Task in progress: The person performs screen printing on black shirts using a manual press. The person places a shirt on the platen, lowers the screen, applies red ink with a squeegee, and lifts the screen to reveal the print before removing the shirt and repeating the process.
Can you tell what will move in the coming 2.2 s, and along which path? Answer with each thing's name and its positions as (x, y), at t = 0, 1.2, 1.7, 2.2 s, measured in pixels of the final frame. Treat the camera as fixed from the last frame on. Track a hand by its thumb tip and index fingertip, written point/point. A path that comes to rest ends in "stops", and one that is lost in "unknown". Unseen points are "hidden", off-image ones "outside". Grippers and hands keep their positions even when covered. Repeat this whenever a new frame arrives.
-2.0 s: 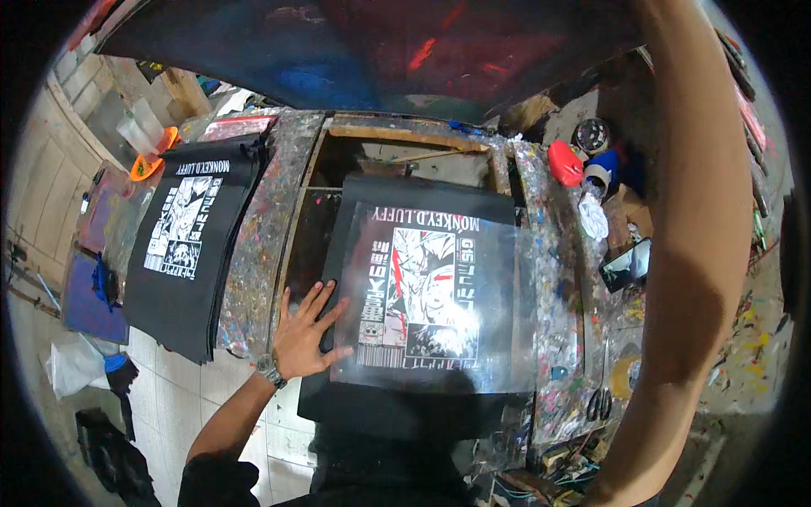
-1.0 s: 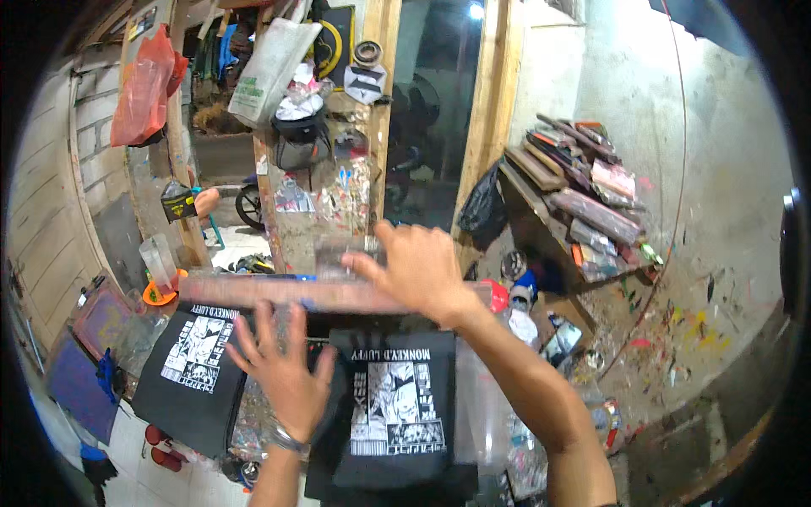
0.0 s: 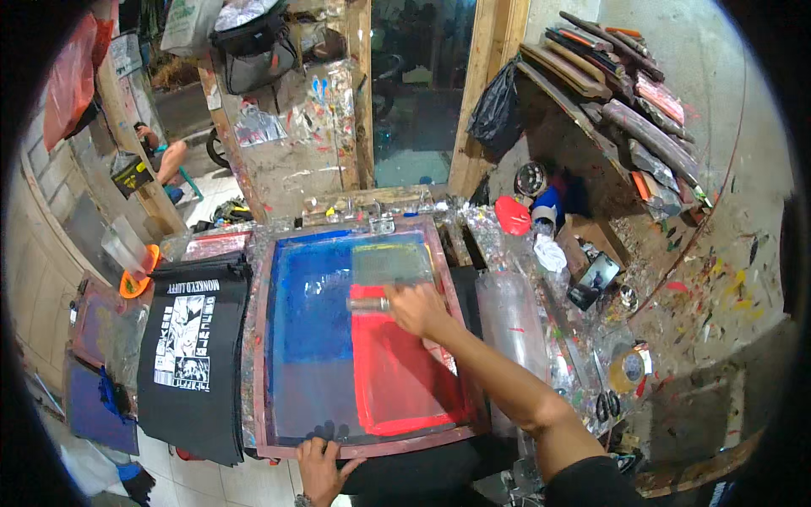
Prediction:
wooden screen printing frame: (361, 332) (300, 255) (257, 229) (318, 137)
squeegee: (387, 303) (357, 199) (371, 145) (403, 29)
black printed fabric piece: (415, 362) (415, 362) (413, 356) (350, 362)
left hand: (360, 455)/(337, 445) (460, 375)/(461, 351) (344, 280)/(342, 266) (239, 316)/(244, 313)
right hand: (388, 314)/(391, 292) (336, 212)/(411, 175) (348, 147)/(435, 127) (403, 29)/(441, 27)

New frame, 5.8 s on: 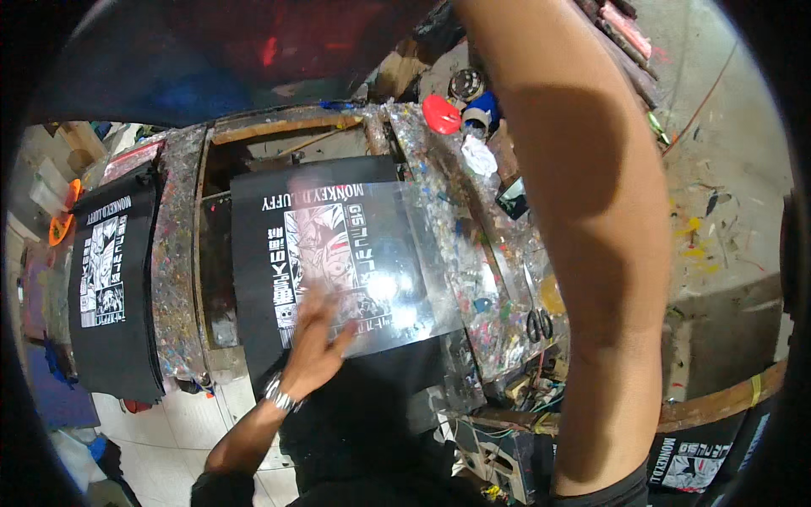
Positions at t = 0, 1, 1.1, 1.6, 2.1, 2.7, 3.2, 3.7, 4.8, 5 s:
wooden screen printing frame: (228, 57) (277, 236) (269, 234) (276, 240) (245, 230) (213, 57) (226, 25) (225, 38) (251, 41) (228, 54)
squeegee: hidden (310, 187) (303, 214) (316, 254) (322, 306) outside outside outside hidden hidden
clear plastic alignment film: (374, 266) (459, 244) (459, 244) (459, 244) (459, 244) (459, 244) (459, 244) (456, 251) (359, 270) (352, 269)
black printed fabric piece: (327, 266) hidden hidden hidden hidden (332, 275) (152, 296) (129, 305) stops
left hand: (345, 324)/(336, 288) (285, 372)/(256, 361) (286, 374)/(255, 364) (285, 385)/(258, 372) (253, 359)/(216, 344) (260, 182)/(259, 169) (61, 343)/(59, 344) (470, 350)/(483, 318) (288, 345)/(269, 301) (287, 342)/(272, 301)

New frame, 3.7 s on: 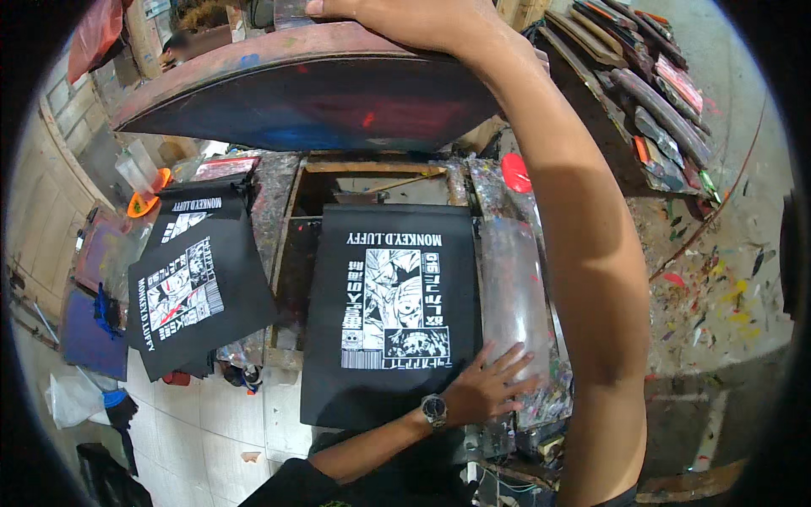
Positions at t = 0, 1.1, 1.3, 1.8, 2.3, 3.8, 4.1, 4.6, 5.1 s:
wooden screen printing frame: (329, 91) (348, 93) (329, 101) (336, 107) (342, 112) (356, 266) (337, 263) (283, 213) (276, 146)
squeegee: (304, 10) hidden hidden hidden hidden (397, 266) (381, 355) (354, 207) (365, 93)
clear plastic alignment film: (513, 302) (423, 307) (417, 305) (415, 306) (415, 306) (496, 298) stops
black printed fabric piece: (395, 311) (402, 302) (394, 302) (396, 302) (397, 302) hidden hidden (367, 330) (397, 303)
left hand: (509, 395)/(527, 366) (343, 360)/(335, 319) (342, 358)/(337, 320) (349, 366)/(337, 319) (347, 364)/(336, 322) (337, 392)/(319, 374) (327, 384)/(306, 374) (421, 363)/(398, 323) (342, 224)/(341, 213)
right hand: (326, 4)/(399, 5) outside outside unknown

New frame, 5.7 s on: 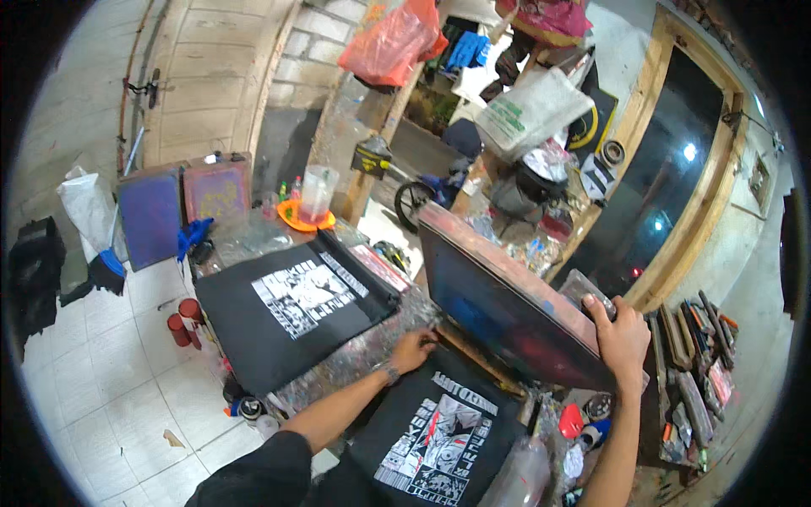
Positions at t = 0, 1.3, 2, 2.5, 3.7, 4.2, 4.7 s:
wooden screen printing frame: (520, 308) (557, 305) (542, 290) (545, 303) (536, 314) stops
squeegee: (596, 299) (613, 286) hidden hidden hidden hidden hidden
clear plastic alignment film: (520, 475) (506, 480) (475, 467) (478, 472) (475, 462) (472, 462) (477, 466)
black printed fabric piece: (437, 444) (323, 328) (323, 328) (323, 328) hidden hidden hidden
black printed fabric piece: hidden (463, 452) (443, 456) (447, 461) stops
left hand: (433, 346)/(432, 340) outside/(426, 501) (376, 468)/(392, 439) (379, 473)/(397, 441) (375, 473)/(392, 442) (374, 476)/(392, 441) (393, 475)/(404, 448)
right hand: (591, 298)/(613, 313) (615, 285)/(632, 304) (599, 241)/(616, 255) (603, 236)/(621, 243) (608, 239)/(611, 231) unknown

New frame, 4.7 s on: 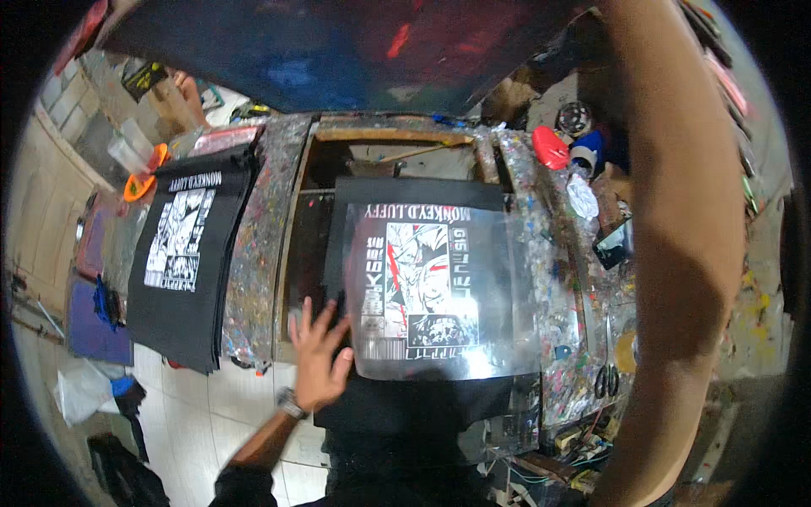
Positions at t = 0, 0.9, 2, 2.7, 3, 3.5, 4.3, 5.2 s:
wooden screen printing frame: (355, 51) (358, 239) (357, 244) (315, 18) (346, 9) (342, 33) (353, 38) hidden
squeegee: hidden (413, 326) (408, 343) (393, 22) outside hidden hidden hidden
clear plastic alignment film: (441, 294) (565, 287) (565, 287) (565, 287) (565, 287) (565, 287) (445, 295) (435, 292)
black printed fabric piece: (416, 292) hidden hidden (409, 296) (353, 249) (188, 278) (188, 278) hidden
black printed fabric piece: hidden hidden hidden hidden (492, 323) (492, 323) (423, 293) (415, 287)
left hand: (368, 354)/(356, 313) (351, 379)/(327, 366) (322, 364)/(290, 340) (356, 190)/(356, 173) (229, 189)/(223, 187) (344, 336)/(340, 302) (354, 363)/(341, 316) (354, 354)/(345, 309)
right hand: outside (419, 320)/(423, 310) (379, 347)/(434, 323) outside outside outside outside unknown

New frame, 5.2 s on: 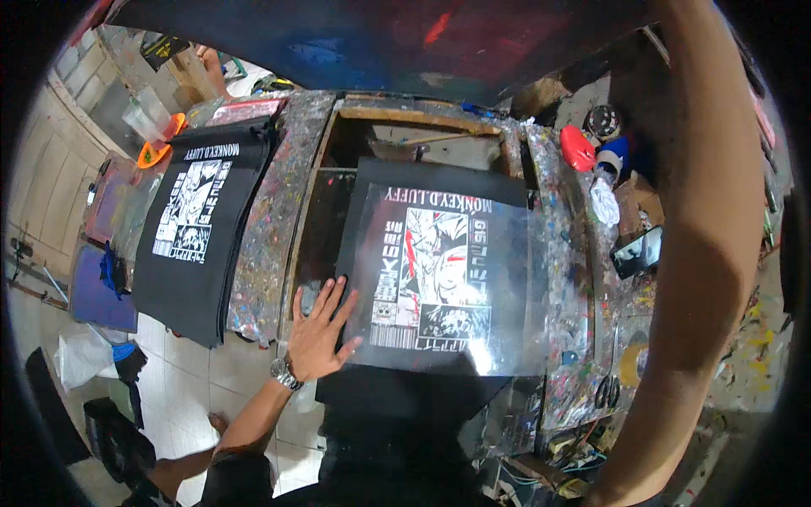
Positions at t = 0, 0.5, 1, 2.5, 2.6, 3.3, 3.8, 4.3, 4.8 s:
wooden screen printing frame: hidden hidden (385, 39) (374, 226) (373, 230) (358, 229) (365, 24) outside (393, 7)
squeegee: hidden hidden hidden (424, 182) (424, 160) (402, 336) outside outside hidden
clear plastic alignment film: (446, 284) (449, 285) (452, 287) (562, 288) stops
black printed fabric piece: (428, 279) (428, 280) (429, 284) hidden hidden hidden (430, 286) (403, 262) (206, 263)
left hand: (359, 339)/(354, 293) (361, 343)/(352, 295) (358, 341)/(352, 297) (352, 368)/(327, 352) (348, 372)/(323, 354) (329, 364)/(301, 345) (374, 160)/(378, 132) (296, 140)/(294, 139) (167, 267)/(151, 255)

